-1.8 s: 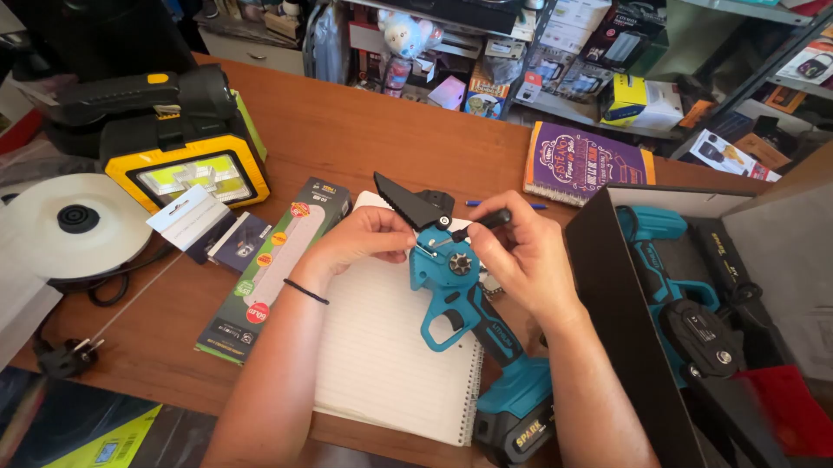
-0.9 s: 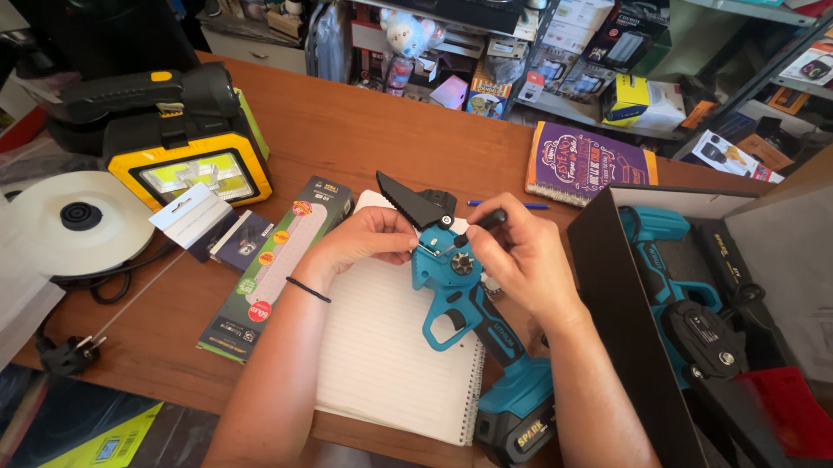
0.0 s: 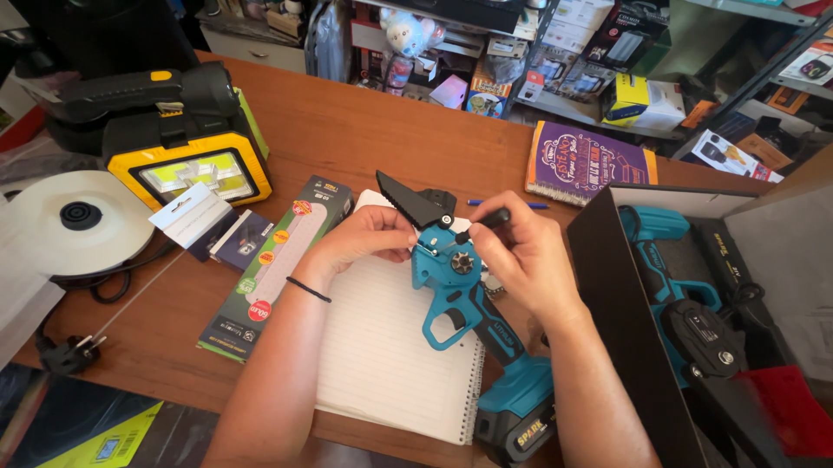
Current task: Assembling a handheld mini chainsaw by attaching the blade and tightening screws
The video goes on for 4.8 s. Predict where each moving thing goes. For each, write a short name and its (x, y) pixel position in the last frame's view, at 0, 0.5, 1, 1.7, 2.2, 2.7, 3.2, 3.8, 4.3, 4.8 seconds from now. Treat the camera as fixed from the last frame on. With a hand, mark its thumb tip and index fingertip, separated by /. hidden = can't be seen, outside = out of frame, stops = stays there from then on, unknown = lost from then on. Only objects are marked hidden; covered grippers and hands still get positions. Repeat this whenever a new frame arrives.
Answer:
black-handled screwdriver: (471, 233) (471, 232) (471, 232) (467, 226) (454, 231) (389, 197) (391, 236) (382, 211) stops
left hand: (418, 242)/(417, 237) (417, 240)/(415, 237) (414, 232)/(412, 236) (409, 231)/(401, 239) (464, 251)/(458, 213) (397, 203)/(366, 136) (379, 206)/(375, 190) (362, 180)/(357, 179) (366, 180)/(362, 179) (366, 183)/(358, 173)
right hand: (476, 231)/(471, 224) (476, 228)/(472, 219) (477, 228)/(473, 220) (474, 227)/(470, 214) (460, 239)/(460, 217) (459, 243)/(457, 227) (458, 251)/(458, 242) (457, 263)/(452, 252) (457, 263)/(451, 252) (454, 253)/(451, 248)

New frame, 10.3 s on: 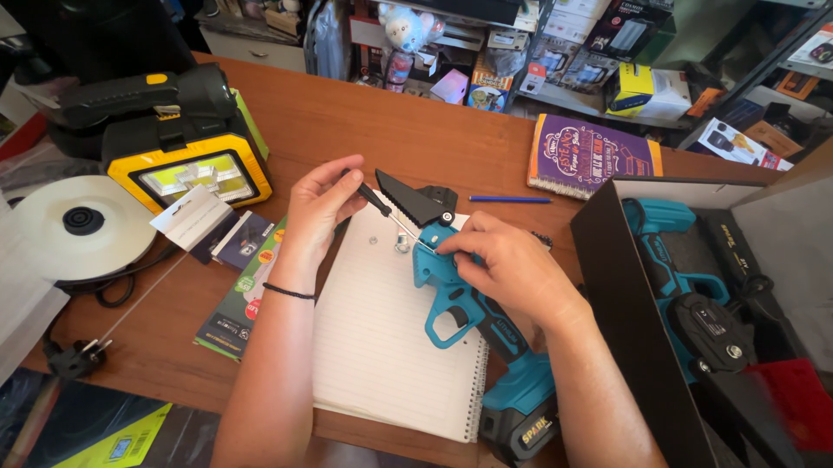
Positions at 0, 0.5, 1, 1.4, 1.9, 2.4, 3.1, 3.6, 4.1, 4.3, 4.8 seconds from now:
right hand: (461, 258)/(440, 251) (461, 257)/(442, 250) (462, 258)/(441, 251) (461, 258)/(442, 251) (461, 257)/(441, 250) (461, 257)/(441, 250) (461, 257)/(442, 250) (448, 275)/(433, 261) (484, 222)/(496, 265) (488, 224)/(499, 263) (490, 233)/(452, 210)

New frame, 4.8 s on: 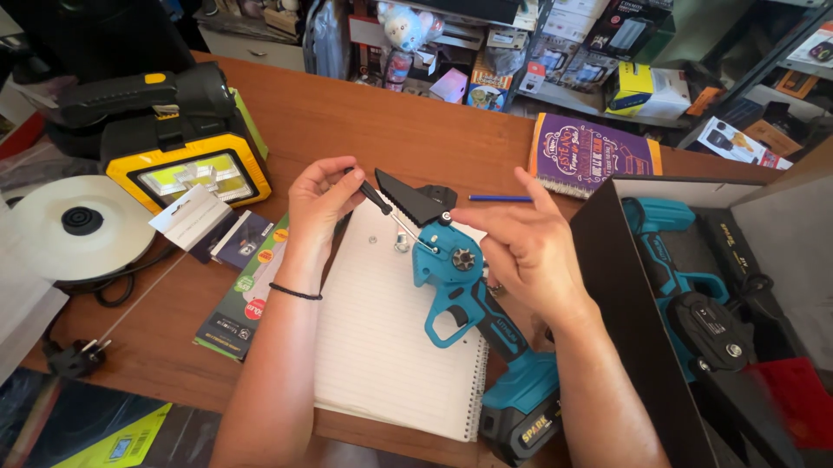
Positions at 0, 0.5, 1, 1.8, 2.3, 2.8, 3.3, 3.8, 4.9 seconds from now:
right hand: (489, 233)/(451, 210) (444, 308)/(480, 233) (435, 328)/(434, 215) (438, 327)/(431, 220) (451, 316)/(430, 218) stops

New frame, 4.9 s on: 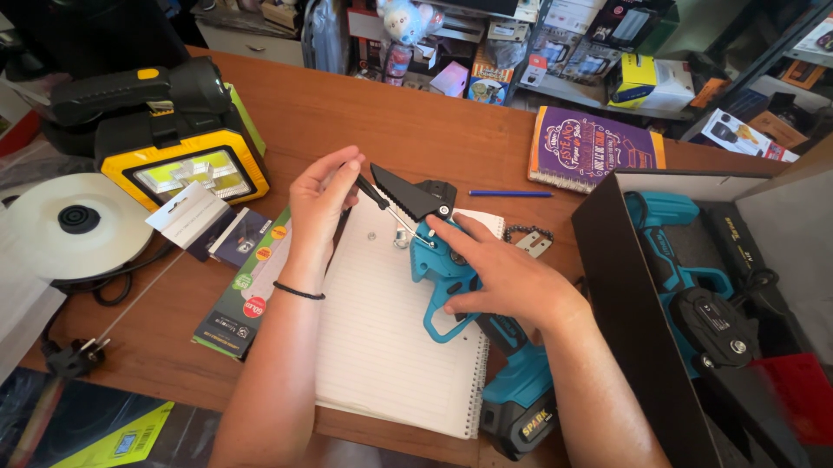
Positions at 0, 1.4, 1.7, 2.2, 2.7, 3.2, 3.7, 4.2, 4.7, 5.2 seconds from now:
left hand: (357, 166)/(353, 149) (358, 171)/(350, 158) (359, 168)/(351, 156) (357, 173)/(354, 150) (357, 163)/(344, 167) (355, 161)/(353, 161) (344, 170)/(358, 161) (345, 171)/(357, 166) (348, 170)/(358, 168) (352, 161)/(355, 173)
right hand: (451, 313)/(429, 214) (439, 284)/(437, 217) (440, 278)/(440, 221) (440, 279)/(441, 221) (441, 279)/(441, 219) (440, 275)/(441, 217) (462, 252)/(441, 253) (465, 250)/(433, 245) stops

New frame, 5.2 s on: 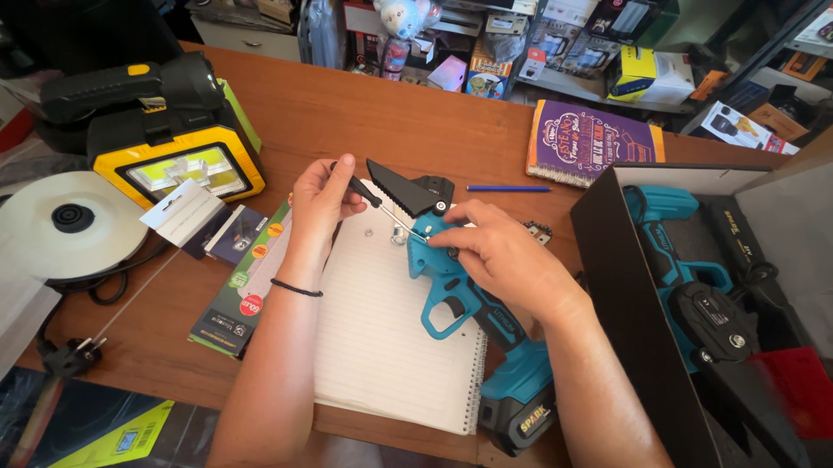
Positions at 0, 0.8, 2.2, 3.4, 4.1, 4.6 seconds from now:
left hand: (349, 157)/(353, 170) (352, 161)/(345, 163) (333, 169)/(356, 158) (339, 149)/(354, 172) (341, 157)/(360, 158) (353, 160)/(350, 152)

